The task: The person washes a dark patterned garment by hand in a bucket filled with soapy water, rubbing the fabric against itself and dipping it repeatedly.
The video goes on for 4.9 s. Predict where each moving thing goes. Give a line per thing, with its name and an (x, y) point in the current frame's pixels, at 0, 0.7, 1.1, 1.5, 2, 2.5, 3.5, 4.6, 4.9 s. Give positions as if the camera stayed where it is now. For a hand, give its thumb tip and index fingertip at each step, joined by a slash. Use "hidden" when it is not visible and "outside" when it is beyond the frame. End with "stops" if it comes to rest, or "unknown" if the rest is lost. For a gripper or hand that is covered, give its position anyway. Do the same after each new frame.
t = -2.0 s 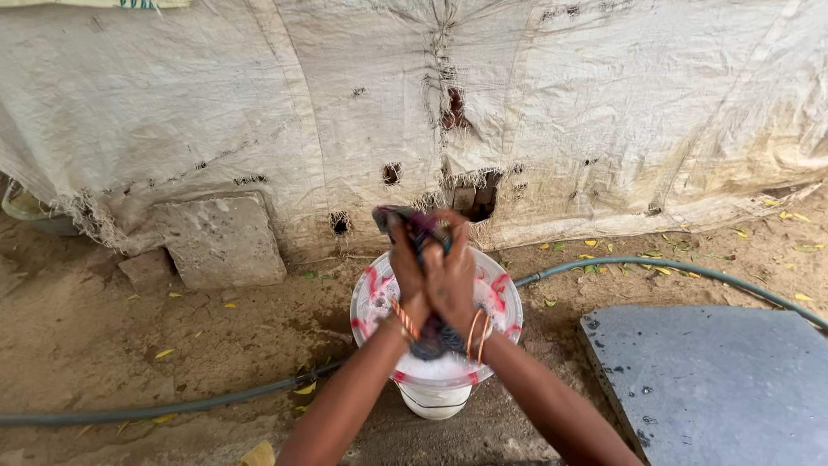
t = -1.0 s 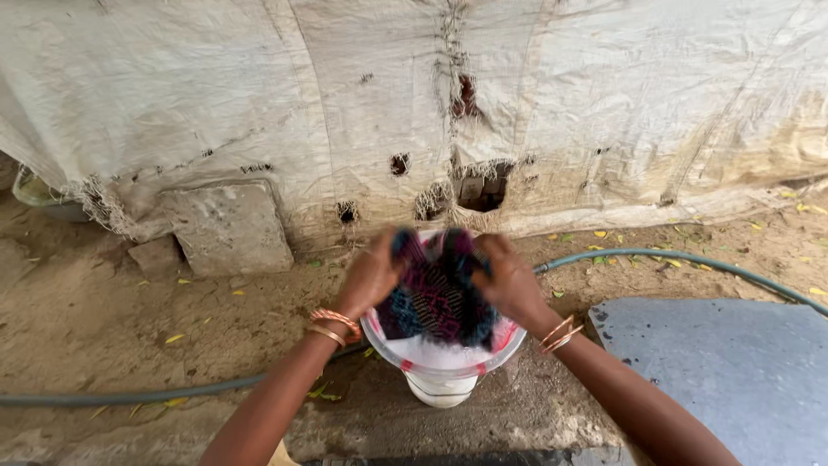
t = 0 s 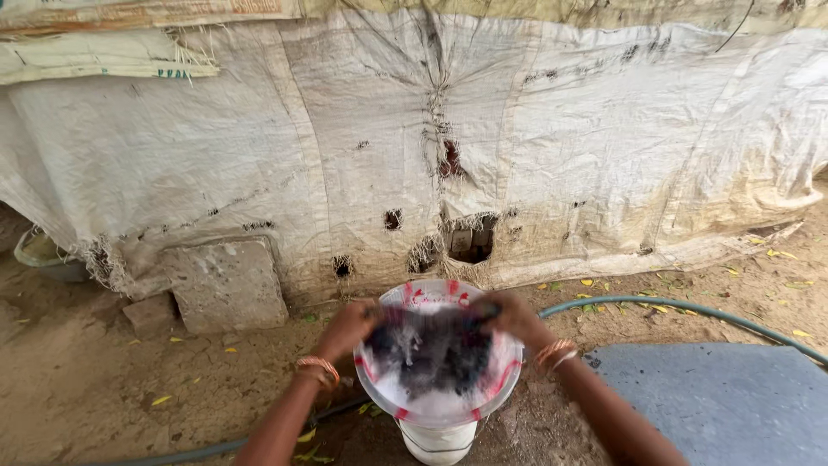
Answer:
dark patterned garment: (433, 347) (443, 318) (431, 322) (424, 330) (432, 354) (425, 359) (416, 326) (429, 332) (422, 330)
left hand: (385, 317)/(381, 303) (413, 247)/(420, 232) (409, 255)/(413, 238) (404, 268)/(421, 263) (409, 340)/(395, 295) (419, 381)/(413, 374) (361, 276)/(362, 267) (392, 302)/(401, 296) (390, 295)/(406, 297)
right hand: (480, 325)/(471, 306) (453, 261)/(444, 231) (444, 295)/(434, 269) (439, 311)/(438, 281) (449, 345)/(459, 296) (440, 389)/(436, 359) (449, 285)/(447, 260) (441, 280)/(443, 271) (432, 295)/(430, 281)

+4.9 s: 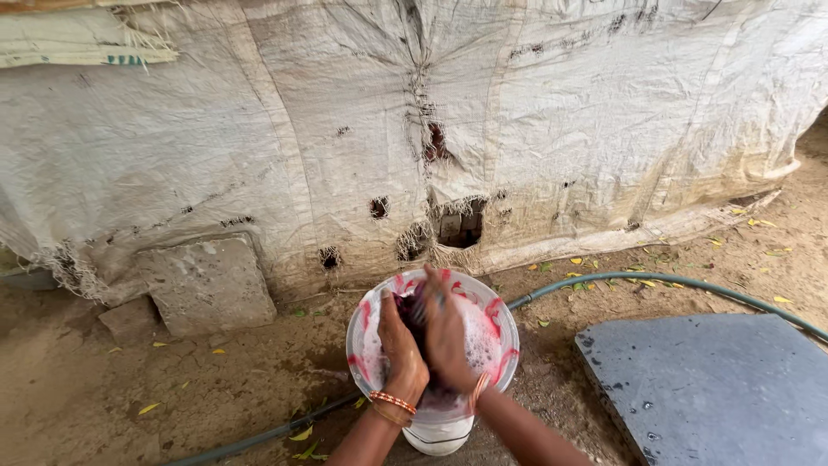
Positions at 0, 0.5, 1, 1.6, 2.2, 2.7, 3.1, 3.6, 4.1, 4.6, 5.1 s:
dark patterned garment: (419, 330) (439, 335) (446, 335) (424, 347) (439, 348) (439, 343) (425, 342) (457, 334) (445, 324) (434, 356) (432, 360)
left hand: (384, 295)/(400, 295) (392, 287)/(404, 290) (422, 296)/(410, 289) (377, 293)/(397, 301) (395, 297)/(414, 303) (390, 284)/(408, 285) (381, 276)/(395, 283) (468, 352)/(433, 303) (416, 293)/(417, 279) (412, 303)/(412, 286) (402, 305)/(413, 294)
right hand: (429, 294)/(425, 278) (461, 270)/(456, 262) (458, 273)/(451, 271) (405, 332)/(412, 318) (437, 280)/(441, 278) (472, 281)/(477, 267) (458, 339)/(458, 341) (484, 269)/(479, 274) (473, 290)/(494, 266) (416, 290)/(428, 265) (415, 315)/(418, 290)

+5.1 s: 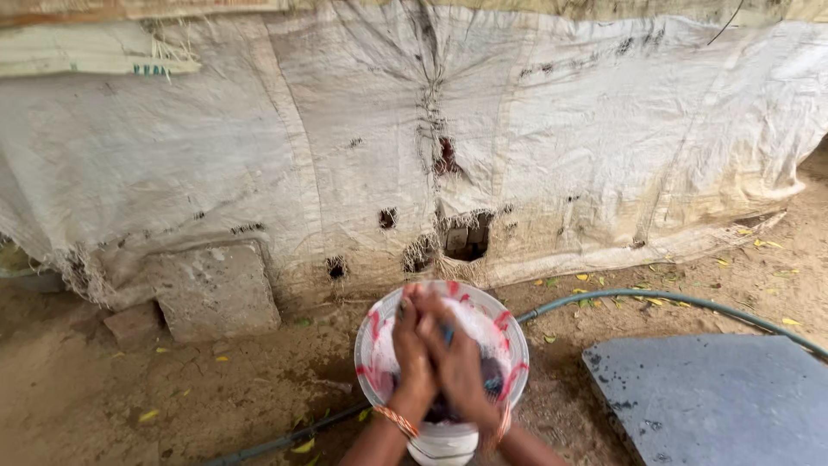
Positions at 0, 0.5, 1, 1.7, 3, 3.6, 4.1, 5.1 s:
dark patterned garment: (442, 360) (451, 361) (450, 356) (435, 332) (446, 308) (431, 340) (448, 325) (456, 320)
left hand: (411, 305)/(422, 295) (423, 310)/(432, 291) (440, 309)/(443, 297) (442, 385)/(432, 339) (363, 281)/(369, 270) (396, 292)/(406, 301) (410, 294)/(422, 304) (418, 291)/(426, 304)
right hand: (426, 315)/(428, 290) (436, 321)/(441, 293) (452, 284)/(451, 286) (457, 375)/(450, 322) (516, 253)/(507, 243) (434, 302)/(440, 293) (454, 277)/(460, 272) (459, 277)/(462, 275)

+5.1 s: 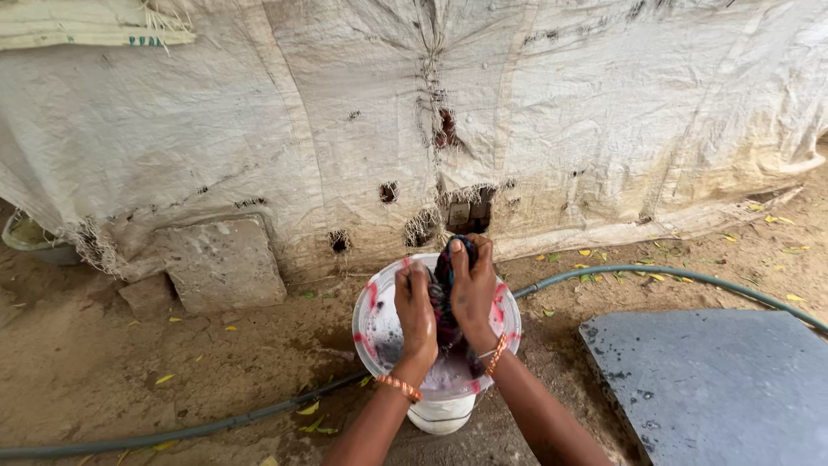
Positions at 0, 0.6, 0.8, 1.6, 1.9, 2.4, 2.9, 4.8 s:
dark patterned garment: (446, 298) (440, 325) (438, 314) (440, 343) (441, 343) (426, 322) (431, 342) (428, 322)
left hand: (412, 269)/(420, 282) (408, 278)/(421, 294) (394, 264)/(393, 272) (415, 342)/(417, 332) (415, 324)/(412, 319) (416, 272)/(409, 276) (423, 383)/(423, 331) (401, 254)/(390, 230)
right hand: (449, 254)/(454, 253) (429, 286)/(447, 268) (478, 264)/(484, 255) (461, 355)/(452, 336) (471, 339)/(463, 321) (477, 292)/(473, 284) (454, 349)/(433, 320) (467, 260)/(460, 253)

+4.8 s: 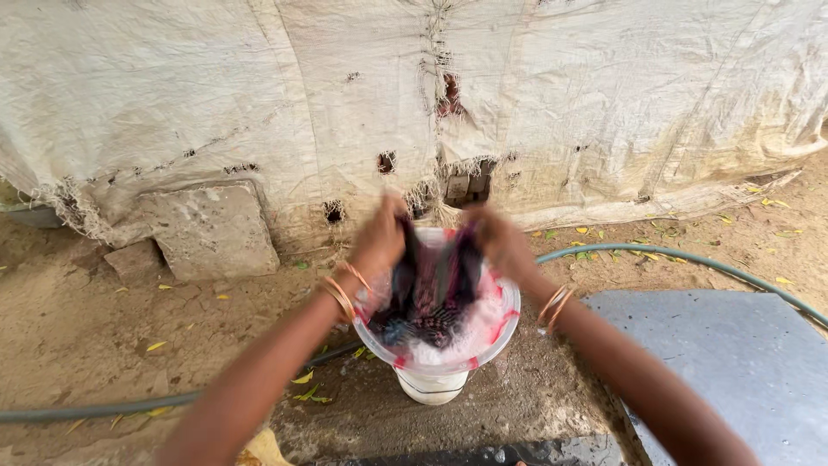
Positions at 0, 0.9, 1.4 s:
dark patterned garment: (431, 291) (428, 310) (424, 276)
left hand: (403, 221)/(392, 196) (419, 280)/(415, 281) (389, 217)/(367, 229)
right hand: (473, 228)/(466, 221) (445, 282)/(452, 283) (472, 224)/(473, 211)

